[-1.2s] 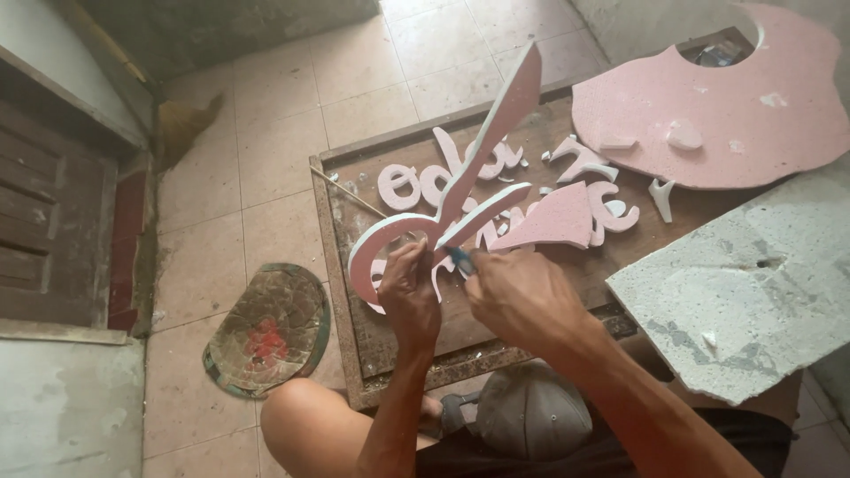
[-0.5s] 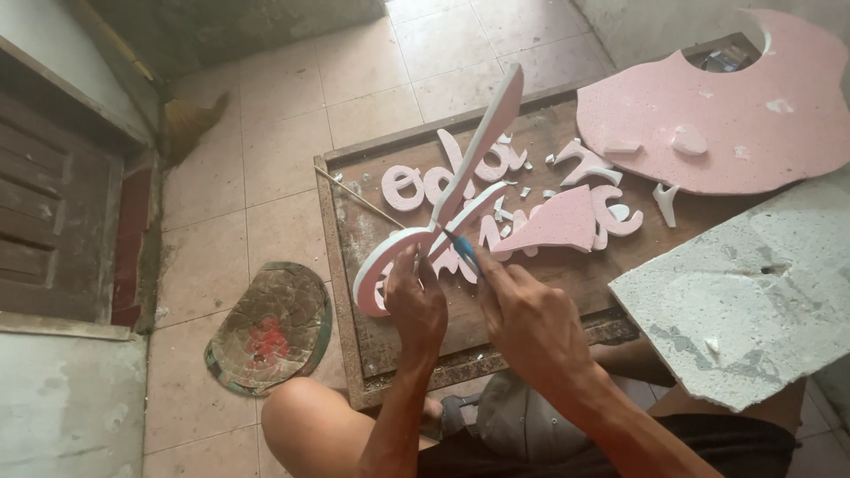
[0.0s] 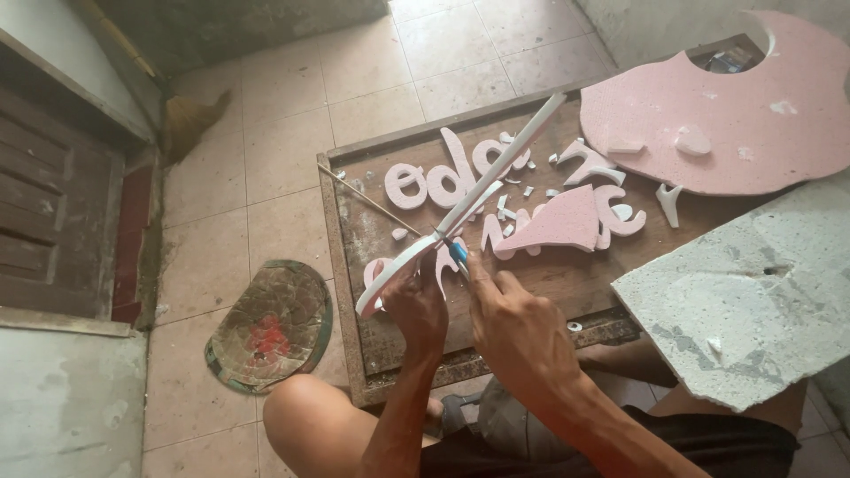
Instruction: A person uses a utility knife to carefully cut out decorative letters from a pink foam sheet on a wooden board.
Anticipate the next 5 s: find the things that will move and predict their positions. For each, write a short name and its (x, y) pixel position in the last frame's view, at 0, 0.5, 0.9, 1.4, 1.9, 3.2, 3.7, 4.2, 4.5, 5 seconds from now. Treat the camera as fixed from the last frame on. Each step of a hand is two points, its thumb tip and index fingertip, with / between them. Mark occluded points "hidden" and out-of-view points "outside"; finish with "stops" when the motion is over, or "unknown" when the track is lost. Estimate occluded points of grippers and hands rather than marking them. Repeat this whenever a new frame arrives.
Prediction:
large pink foam letter R: (438, 236) (439, 240) (433, 236) (431, 238) (432, 239) (457, 256) (446, 250) (440, 250) (426, 260) (429, 265)
blue utility knife: (457, 252) (452, 255) (455, 249) (450, 256) (451, 260) (549, 251) (533, 263) (525, 264) (508, 282) (510, 284)
left hand: (429, 251)/(438, 273) (431, 253)/(431, 249) (423, 257)/(421, 253) (426, 248)/(422, 249) (426, 251)/(421, 249) (441, 255)/(447, 244) (407, 248)/(419, 229) (356, 247)/(383, 222) (365, 252)/(416, 247) (362, 251)/(406, 246)
right hand: (475, 292)/(472, 243) (472, 286)/(471, 247) (478, 282)/(459, 250) (484, 298)/(463, 252) (489, 305)/(460, 253) (540, 291)/(546, 286) (512, 304)/(525, 305) (506, 306)/(525, 303) (493, 323)/(495, 319) (493, 325)/(499, 322)

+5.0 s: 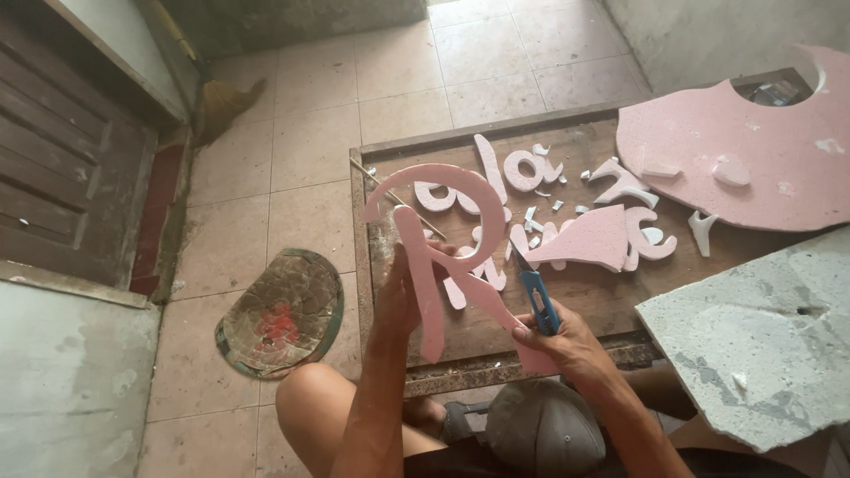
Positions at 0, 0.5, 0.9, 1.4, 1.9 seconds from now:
large pink foam letter R: (458, 267) (475, 224) (483, 205) (410, 194) (415, 195)
blue utility knife: (537, 293) (552, 261) (565, 240) (513, 286) (485, 275)
left hand: (395, 246)/(438, 246) (429, 248)/(449, 245) (457, 279)/(461, 257) (460, 265)/(454, 254) (460, 263)/(452, 256)
right hand: (517, 332)/(522, 331) (525, 297)/(542, 296) (530, 276)/(549, 278) (516, 310)/(524, 289) (502, 299)/(493, 268)

